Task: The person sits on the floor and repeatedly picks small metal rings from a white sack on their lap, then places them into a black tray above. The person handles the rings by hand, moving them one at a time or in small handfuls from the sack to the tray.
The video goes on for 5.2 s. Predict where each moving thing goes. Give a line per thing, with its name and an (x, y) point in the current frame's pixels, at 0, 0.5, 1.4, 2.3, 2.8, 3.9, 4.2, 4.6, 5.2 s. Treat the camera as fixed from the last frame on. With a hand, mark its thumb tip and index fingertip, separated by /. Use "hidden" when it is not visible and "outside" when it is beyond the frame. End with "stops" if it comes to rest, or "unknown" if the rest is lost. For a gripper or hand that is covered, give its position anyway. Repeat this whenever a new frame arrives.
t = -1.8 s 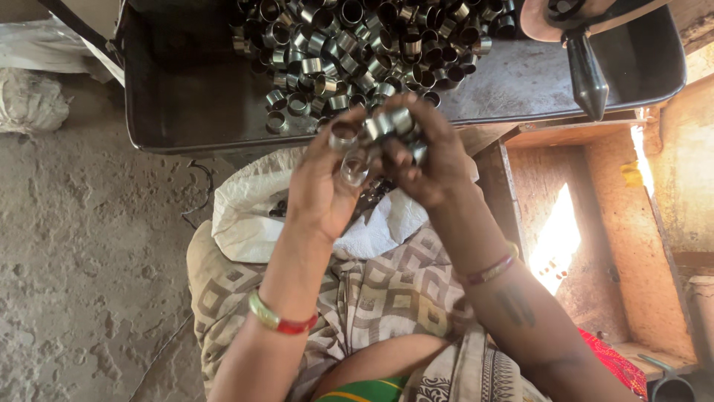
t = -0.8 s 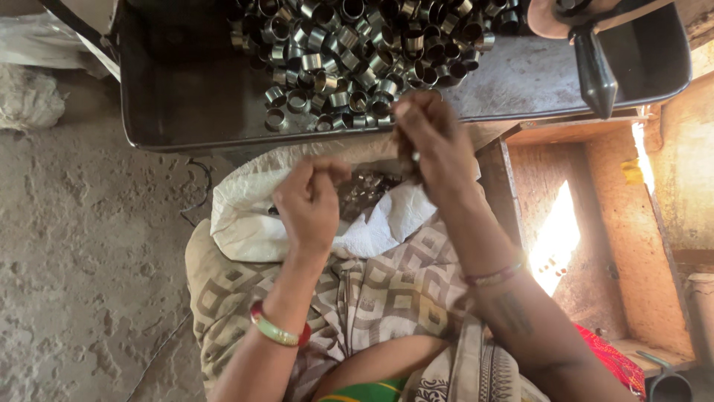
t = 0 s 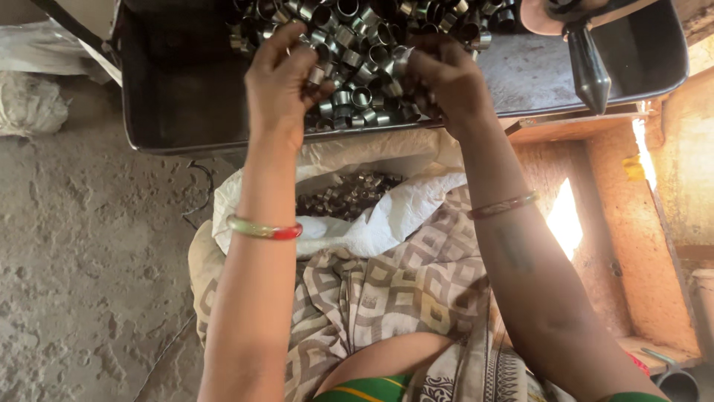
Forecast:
handful of metal rings: (310, 67) (335, 132) (351, 195) (336, 196) hidden hidden hidden hidden hidden
handful of metal rings: (411, 69) (417, 98) (379, 177) (372, 187) hidden hidden hidden hidden hidden
handful of metal rings: hidden hidden hidden hidden hidden (362, 190) (357, 197) (338, 187) hidden
handful of metal rings: hidden hidden hidden hidden hidden (415, 154) (397, 173) (425, 142) (461, 118)
left hand: (318, 61)/(303, 27) (309, 113)/(342, 95) (383, 198)/(365, 164) (359, 198)/(338, 166) (311, 115)/(271, 84) (340, 179)/(366, 152) (339, 181)/(368, 166) (350, 165)/(344, 149) (302, 112)/(312, 84)
right hand: (411, 59)/(412, 49) (409, 78)/(395, 71) (374, 176)/(366, 174) (357, 175)/(354, 160) (413, 104)/(466, 54) (415, 137)/(393, 127) (401, 165)/(369, 153) (419, 123)/(398, 125) (459, 90)/(440, 85)

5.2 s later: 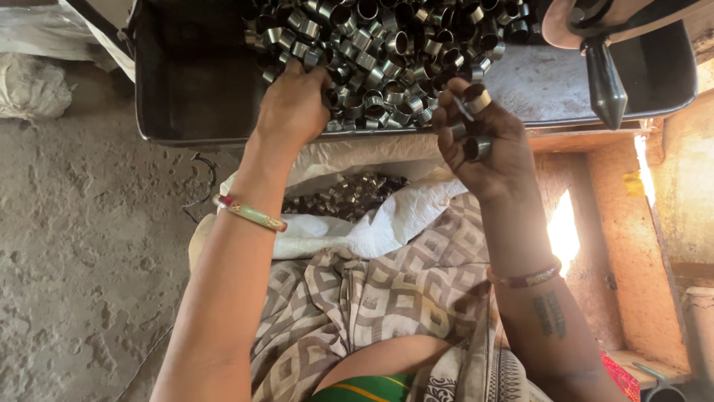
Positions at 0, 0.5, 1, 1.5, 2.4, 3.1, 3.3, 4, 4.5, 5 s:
handful of metal rings: (472, 121) (459, 114) (414, 116) (479, 78) hidden hidden hidden hidden hidden hidden
handful of metal rings: hidden (365, 158) (374, 191) hidden hidden hidden hidden hidden hidden hidden
handful of metal rings: hidden hidden hidden hidden (303, 43) (352, 141) (349, 185) (351, 214) (358, 233) (361, 236)
handful of metal rings: hidden hidden hidden hidden (478, 65) (460, 120) (451, 134) (425, 29) hidden hidden
left hand: (313, 108)/(324, 81) (341, 147)/(359, 135) (346, 170)/(365, 164) (355, 127)/(352, 118) (302, 49)/(303, 37) (349, 185)/(361, 136) (329, 202)/(351, 172) (338, 175)/(364, 186) (361, 201)/(371, 208) (367, 206)/(376, 212)
right hand: (472, 93)/(453, 87) (463, 91)/(442, 86) (426, 106)/(400, 104) (487, 55)/(482, 46) (487, 41)/(479, 31) (459, 101)/(443, 88) (443, 121)/(432, 106) (412, 40)/(425, 25) (456, 14)/(463, 10) (429, 2)/(455, 7)

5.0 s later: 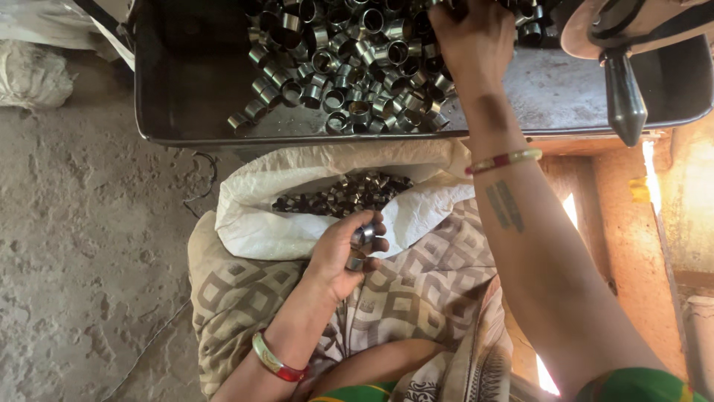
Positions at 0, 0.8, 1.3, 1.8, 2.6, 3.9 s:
handful of metal rings: (360, 245) (367, 241) (366, 245) (362, 244) (349, 215) hidden
shiny metal piece: hidden (584, 137) (573, 163) (558, 196) stops
left hand: (366, 213)/(376, 219) (372, 211)/(381, 217) (372, 212)/(382, 219) (365, 211)/(377, 217) (333, 180)/(358, 179) (223, 47)/(227, 34)
right hand: outside/(459, 5) (590, 134)/(587, 149) (521, 76)/(541, 39) (427, 101)/(445, 66) (371, 166)/(357, 161) (484, 43)/(470, 46)

